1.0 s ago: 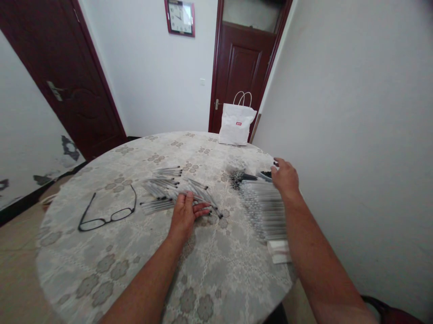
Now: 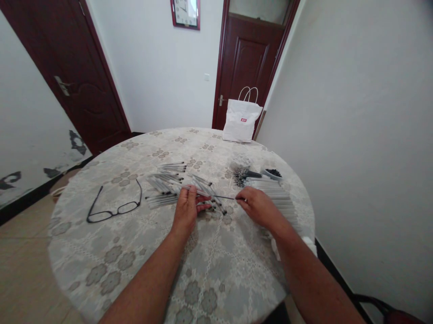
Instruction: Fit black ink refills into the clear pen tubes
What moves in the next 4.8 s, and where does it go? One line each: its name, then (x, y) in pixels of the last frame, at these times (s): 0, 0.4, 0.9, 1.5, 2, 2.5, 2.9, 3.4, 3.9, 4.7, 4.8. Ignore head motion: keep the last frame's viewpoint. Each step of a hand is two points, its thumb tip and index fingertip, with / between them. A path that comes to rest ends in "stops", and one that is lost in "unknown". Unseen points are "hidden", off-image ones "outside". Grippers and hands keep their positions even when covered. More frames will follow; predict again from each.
clear pen tube: (202, 196) (206, 199) (212, 203) (216, 197) (201, 195) (218, 200) (219, 203) (220, 208) (219, 215) (212, 205) (212, 204)
black ink refill: (227, 198) (258, 174) (255, 175) hidden hidden hidden hidden hidden hidden hidden hidden
left hand: (195, 187)/(197, 190) (208, 191)/(207, 196) (215, 196)/(216, 202) (211, 194)/(214, 196) (201, 189)/(203, 194) (214, 197)/(218, 195) (218, 203)/(220, 211) (222, 206)/(225, 221) (226, 213)/(228, 230) (214, 198)/(218, 198) (213, 197)/(217, 197)
right hand: (239, 200)/(236, 201) (269, 175)/(267, 176) (244, 189)/(242, 188) (247, 198)/(244, 197) (277, 180)/(275, 179) (242, 206)/(239, 205) (222, 200)/(220, 198) (221, 200)/(223, 204) (225, 197)/(231, 205) (242, 195)/(238, 197) (245, 183)/(241, 184)

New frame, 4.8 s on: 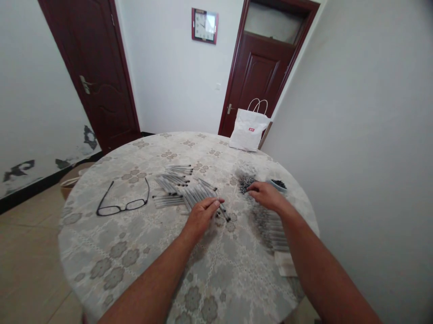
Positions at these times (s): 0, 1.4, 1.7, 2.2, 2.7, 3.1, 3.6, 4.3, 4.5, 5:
clear pen tube: (219, 209) (271, 188) (270, 188) hidden hidden hidden hidden hidden hidden hidden
clear pen tube: hidden hidden hidden (221, 207) (225, 205) (226, 206) (217, 199) stops
left hand: (220, 202)/(224, 202) (213, 195)/(212, 200) (210, 194)/(209, 199) (199, 191)/(199, 194) (200, 192)/(201, 196) (202, 193)/(203, 197) (214, 197)/(214, 196) stops
right hand: (251, 191)/(247, 191) (283, 190)/(281, 189) (282, 191)/(280, 189) (228, 214)/(231, 209) (232, 213)/(235, 211) (234, 213)/(236, 213) (226, 205)/(225, 207) (229, 200)/(229, 212) (227, 202)/(226, 207) (229, 200)/(228, 211)

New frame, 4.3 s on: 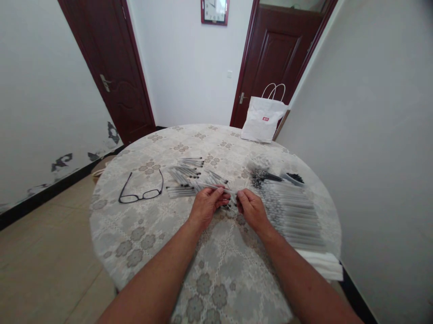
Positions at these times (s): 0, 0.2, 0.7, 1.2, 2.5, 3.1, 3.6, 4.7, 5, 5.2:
clear pen tube: (224, 191) (224, 191) (226, 191) (224, 191) (222, 190) (218, 195) (218, 197) (221, 193) (221, 198) (222, 201)
black ink refill: hidden hidden hidden hidden hidden hidden (221, 198) (282, 175) (280, 178) (271, 177)
left hand: (224, 188)/(223, 189) (222, 187)/(221, 189) (224, 190)/(223, 191) (222, 189)/(222, 190) (221, 188)/(220, 188) (214, 182)/(213, 186) (218, 185)/(216, 189) (228, 195)/(227, 185) (224, 190)/(228, 190) (227, 192)/(230, 198)
right hand: (239, 193)/(239, 204) (237, 195)/(236, 200) (239, 193)/(238, 204) (238, 194)/(238, 205) (237, 195)/(234, 198) (249, 197)/(244, 197) (297, 170)/(296, 164) (297, 179)/(296, 181) (297, 181)/(295, 181) (277, 180)/(276, 180)

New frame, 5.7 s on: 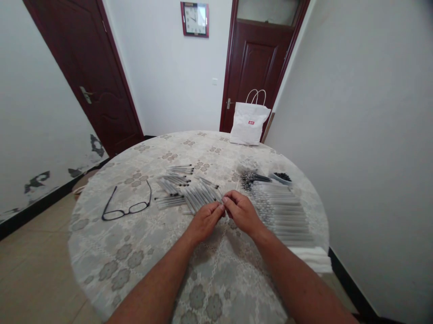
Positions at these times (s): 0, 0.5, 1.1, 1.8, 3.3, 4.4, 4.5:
clear pen tube: (223, 207) (217, 209) (217, 218) (247, 195) hidden hidden hidden
clear pen tube: hidden hidden hidden hidden (224, 202) (215, 199) (214, 199)
left hand: (225, 205)/(224, 218) (217, 199)/(221, 202) (213, 197)/(210, 197) (216, 196)/(215, 201) (197, 189)/(197, 194) (214, 195)/(212, 195) (212, 194)/(211, 195)
right hand: (224, 199)/(224, 205) (238, 201)/(235, 204) (251, 173)/(248, 171) (264, 200)/(261, 199) (235, 212)/(237, 212) (230, 200)/(229, 209) (228, 202)/(228, 206)

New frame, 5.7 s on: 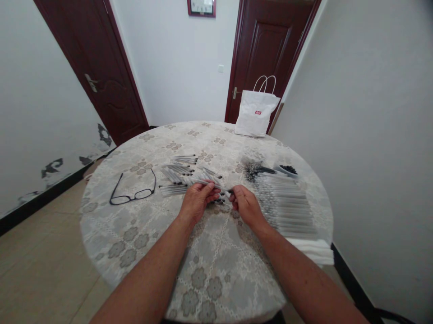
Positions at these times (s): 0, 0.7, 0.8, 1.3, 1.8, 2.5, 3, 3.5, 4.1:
black ink refill: hidden hidden hidden (216, 185) (212, 191) (224, 197) (267, 182) (272, 169) (267, 169)
left hand: (214, 183)/(213, 184) (214, 183)/(213, 184) (213, 182)/(212, 183) (210, 181)/(209, 183) (208, 179)/(206, 185) (216, 184)/(214, 185) (212, 184)/(211, 186) (213, 184)/(218, 187) (222, 191)/(223, 201)
right hand: (234, 189)/(230, 195) (230, 193)/(230, 190) (230, 193)/(230, 189) (230, 193)/(229, 191) (281, 169)/(277, 167) (230, 202)/(228, 203) (280, 187)/(277, 188) (290, 170)/(288, 172) (226, 189)/(222, 184)

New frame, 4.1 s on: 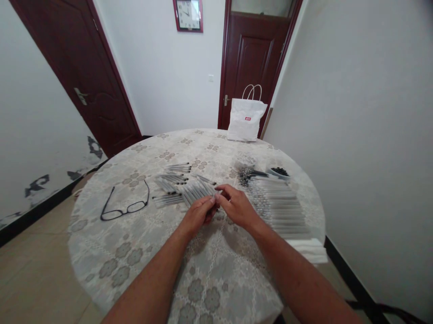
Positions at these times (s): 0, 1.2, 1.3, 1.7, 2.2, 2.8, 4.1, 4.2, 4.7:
clear pen tube: (216, 201) (209, 206) (205, 211) (209, 219) (218, 201) (269, 180) hidden hidden hidden
left hand: (216, 198)/(217, 209) (210, 194)/(216, 200) (208, 192)/(215, 196) (209, 193)/(211, 191) (213, 194)/(213, 195) (202, 188)/(201, 191) (192, 187)/(192, 190) (193, 188)/(193, 190) (203, 189)/(205, 192)
right hand: (219, 196)/(216, 191) (233, 202)/(231, 203) (235, 205)/(235, 206) (251, 164)/(249, 158) (228, 209)/(226, 209) (282, 183)/(280, 182) (224, 207)/(226, 206) (226, 204)/(227, 205) (222, 200)/(220, 198)

